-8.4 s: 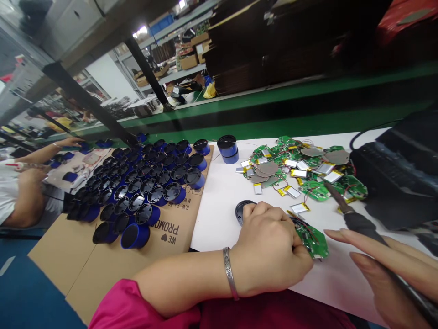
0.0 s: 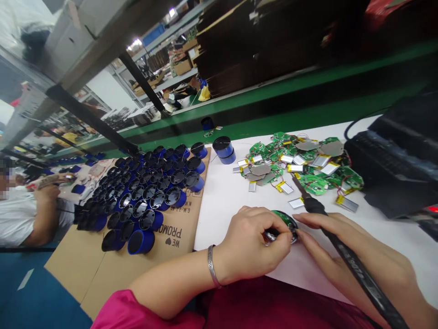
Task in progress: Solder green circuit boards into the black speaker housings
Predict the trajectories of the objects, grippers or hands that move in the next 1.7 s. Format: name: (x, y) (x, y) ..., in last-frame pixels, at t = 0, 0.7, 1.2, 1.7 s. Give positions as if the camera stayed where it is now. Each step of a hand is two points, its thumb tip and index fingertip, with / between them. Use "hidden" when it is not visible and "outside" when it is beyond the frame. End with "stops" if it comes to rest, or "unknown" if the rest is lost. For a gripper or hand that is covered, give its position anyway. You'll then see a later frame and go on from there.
black soldering iron: (319, 213) (306, 208) hidden hidden
round green circuit board: (285, 224) (280, 226) (287, 233) (289, 236)
left hand: (289, 233)/(290, 242) (275, 222)/(277, 226) (280, 229)/(284, 231) (288, 239)/(288, 242)
right hand: (303, 234)/(298, 219) (294, 227)/(289, 212) unknown

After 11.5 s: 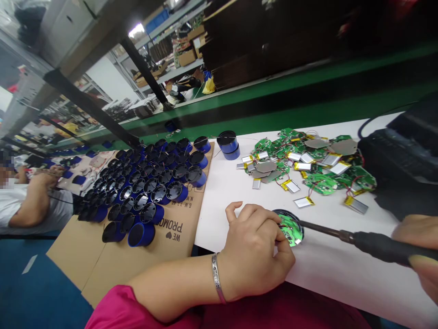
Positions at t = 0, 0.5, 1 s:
left hand: (279, 235)/(280, 241) (280, 235)/(280, 240) (301, 251)/(282, 234)

